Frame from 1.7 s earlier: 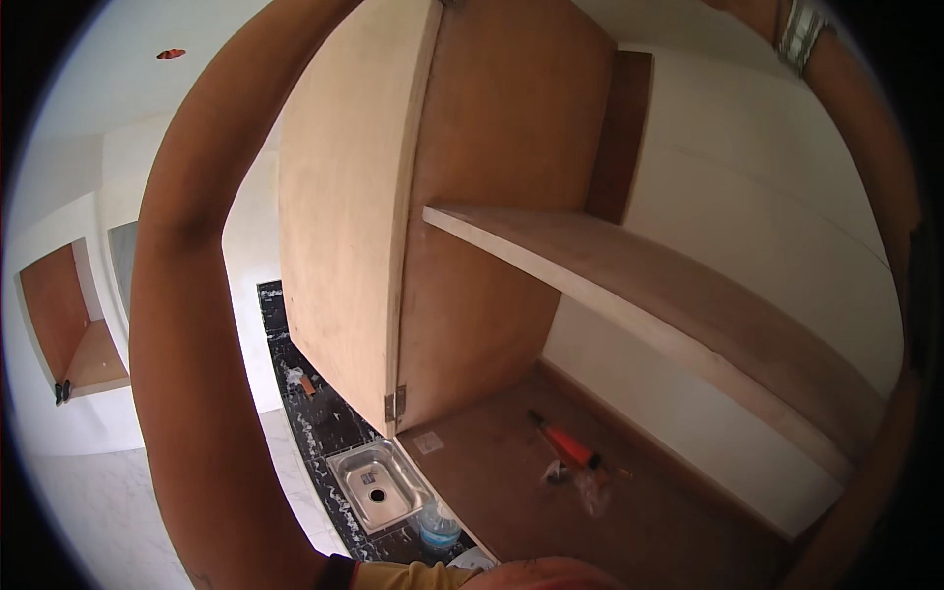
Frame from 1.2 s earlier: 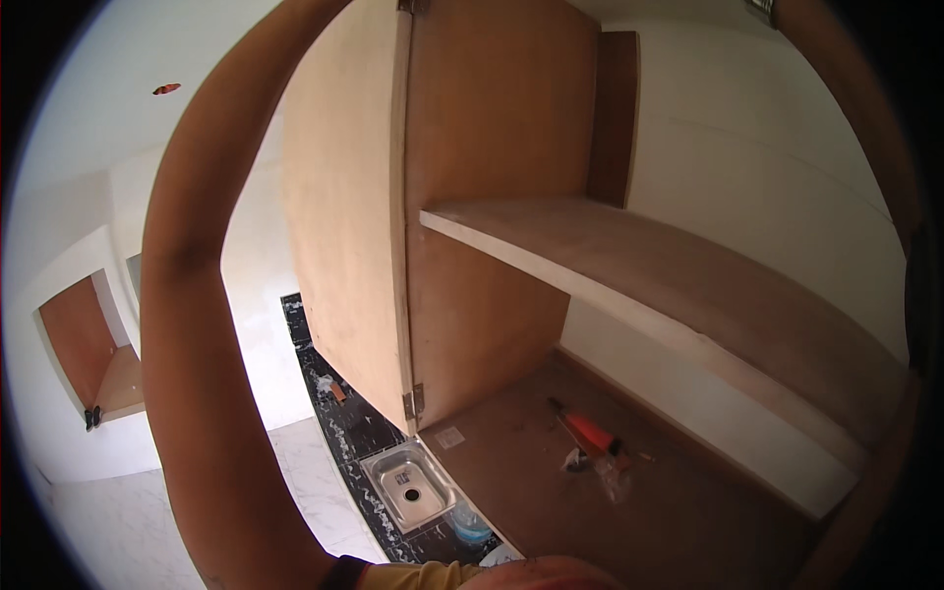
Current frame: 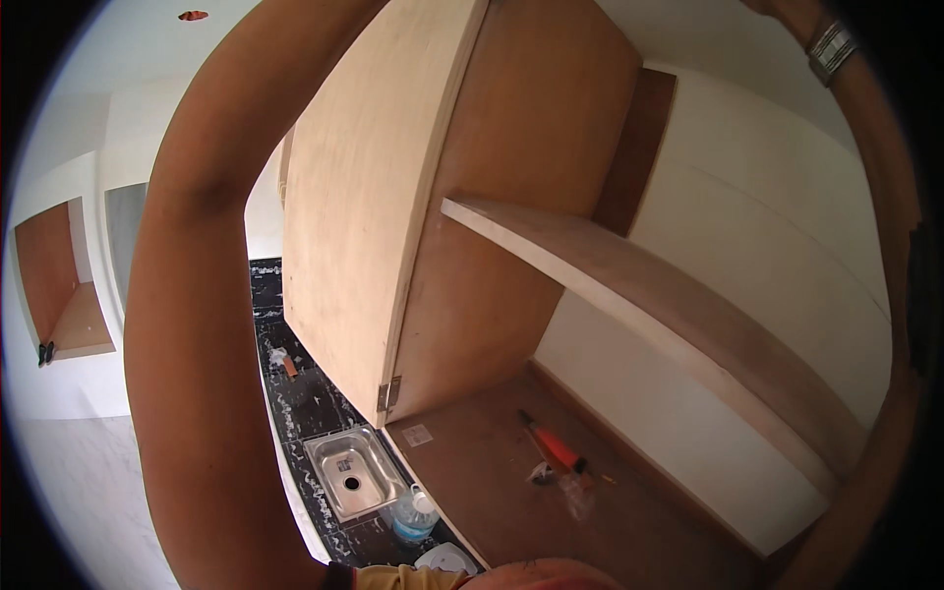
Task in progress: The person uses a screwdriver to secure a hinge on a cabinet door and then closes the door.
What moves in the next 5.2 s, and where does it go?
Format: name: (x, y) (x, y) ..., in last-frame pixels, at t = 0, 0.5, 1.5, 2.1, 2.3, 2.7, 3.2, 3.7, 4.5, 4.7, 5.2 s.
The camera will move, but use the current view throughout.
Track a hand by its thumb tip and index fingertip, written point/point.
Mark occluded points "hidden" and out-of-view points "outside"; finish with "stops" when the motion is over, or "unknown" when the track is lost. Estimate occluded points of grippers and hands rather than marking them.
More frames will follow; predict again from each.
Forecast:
right hand: outside (620, 0)/outside outside outside outside outside outside outside outside outside outside

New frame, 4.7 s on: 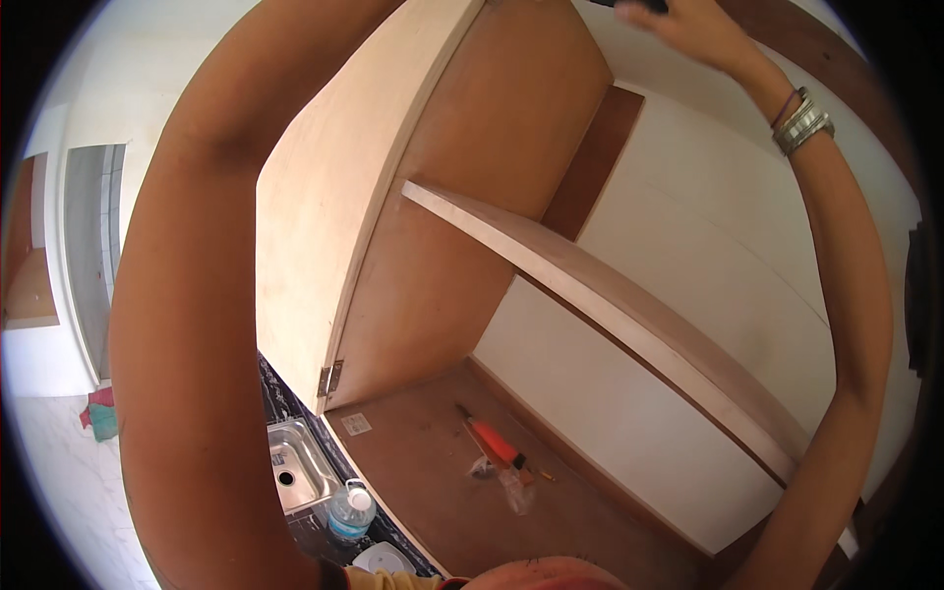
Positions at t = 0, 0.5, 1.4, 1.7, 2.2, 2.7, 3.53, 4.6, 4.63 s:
black and yellow screwdriver: (627, 3) (667, 10) outside outside outside hidden hidden outside outside
right hand: (628, 0)/(629, 8) outside outside (622, 0)/outside outside outside outside outside outside

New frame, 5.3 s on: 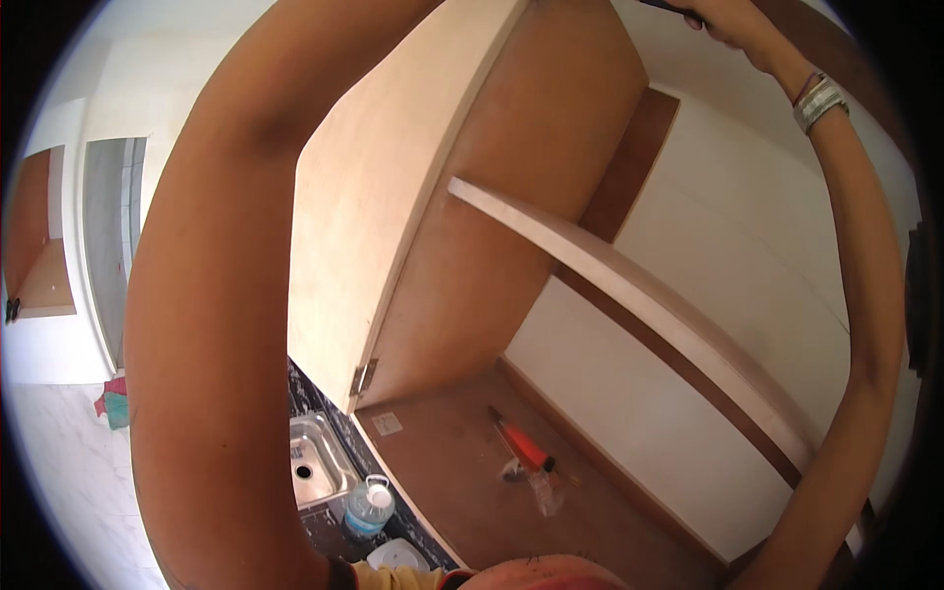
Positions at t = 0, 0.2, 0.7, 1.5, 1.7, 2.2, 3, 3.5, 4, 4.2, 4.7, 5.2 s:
black and yellow screwdriver: (659, 4) (649, 1) outside outside (639, 7) (623, 1) (625, 1) (629, 5) (617, 8) (642, 3) (642, 1) (629, 158)
left hand: outside outside (543, 260)/(530, 209) (548, 260)/(521, 223) (546, 259)/(522, 223) (540, 258)/(521, 224) (544, 254)/(528, 222) (541, 256)/(520, 220) (540, 258)/(520, 224) (543, 255)/(529, 221) (542, 253)/(523, 220) (537, 255)/(516, 221)
right hand: outside outside (663, 13)/outside (656, 10)/outside (654, 12)/(645, 22) (650, 8)/outside (653, 6)/outside (661, 26)/(638, 1) (649, 34)/outside (657, 8)/outside (657, 25)/(640, 5) outside

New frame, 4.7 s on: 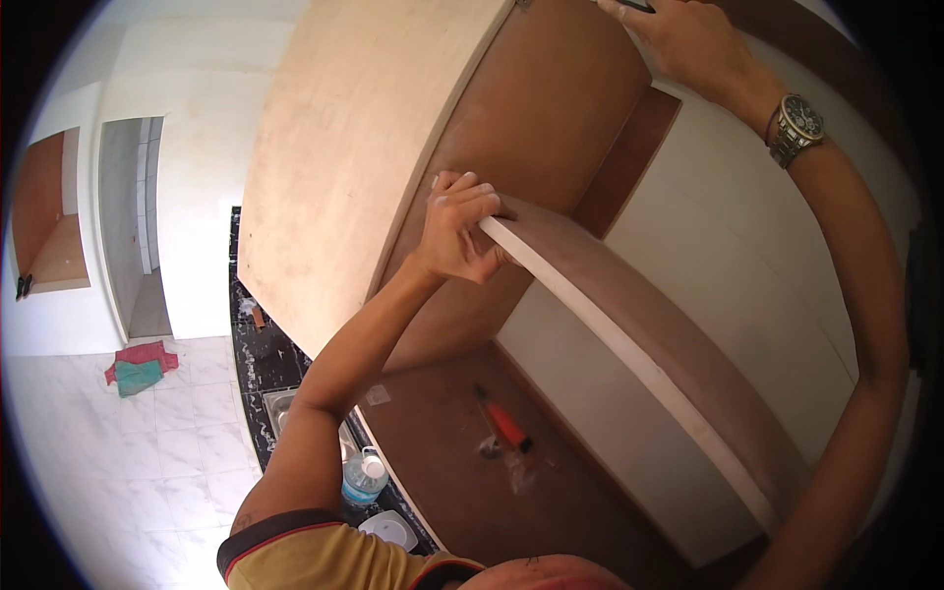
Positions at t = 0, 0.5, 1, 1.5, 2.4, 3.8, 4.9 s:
black and yellow screwdriver: (631, 4) (590, 169) (496, 405) (534, 452) hidden hidden hidden
wooden cabinet door with cream handle: (347, 147) (347, 147) (347, 147) (347, 147) (292, 372) (499, 341) (583, 269)
left hand: (519, 251)/(504, 218) (514, 251)/(497, 219) (498, 223)/(499, 193) (211, 271)/(210, 274) (158, 375)/(170, 366) (425, 527)/(421, 511) (436, 543)/(439, 525)
right hand: (645, 30)/(630, 9) outside (548, 436)/(515, 412) (552, 482)/(532, 467) (487, 516)/(474, 501) unknown

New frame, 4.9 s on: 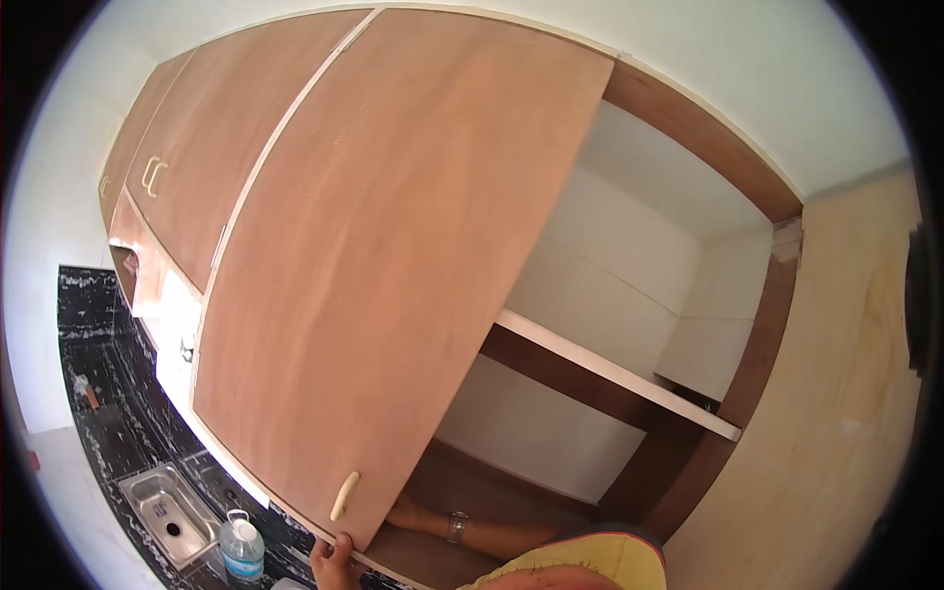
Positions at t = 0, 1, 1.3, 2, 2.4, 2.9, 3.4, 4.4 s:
wooden cabinet door with cream handle: (395, 251) (403, 290) (393, 276) (376, 264) (396, 265) (398, 265) (410, 326) (370, 243)
left hand: (344, 535)/(337, 525) (410, 568)/(384, 540) (406, 579)/(388, 550) (377, 545)/(359, 522) (428, 558)/(390, 528) (416, 523)/(405, 491) (420, 516)/(411, 489) (326, 489)/(330, 474)

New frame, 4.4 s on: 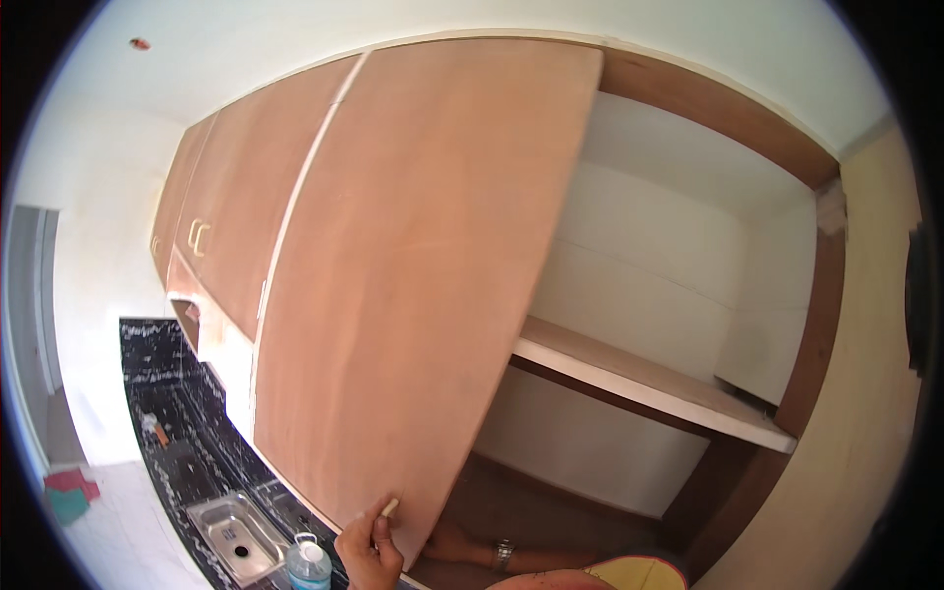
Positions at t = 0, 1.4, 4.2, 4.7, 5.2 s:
wooden cabinet door with cream handle: (416, 273) (417, 283) (419, 430) (419, 430) (452, 431)
right hand: (410, 543)/(404, 519) (407, 544)/(398, 522) (415, 588)/(409, 564) outside/(440, 586) outside/(451, 588)

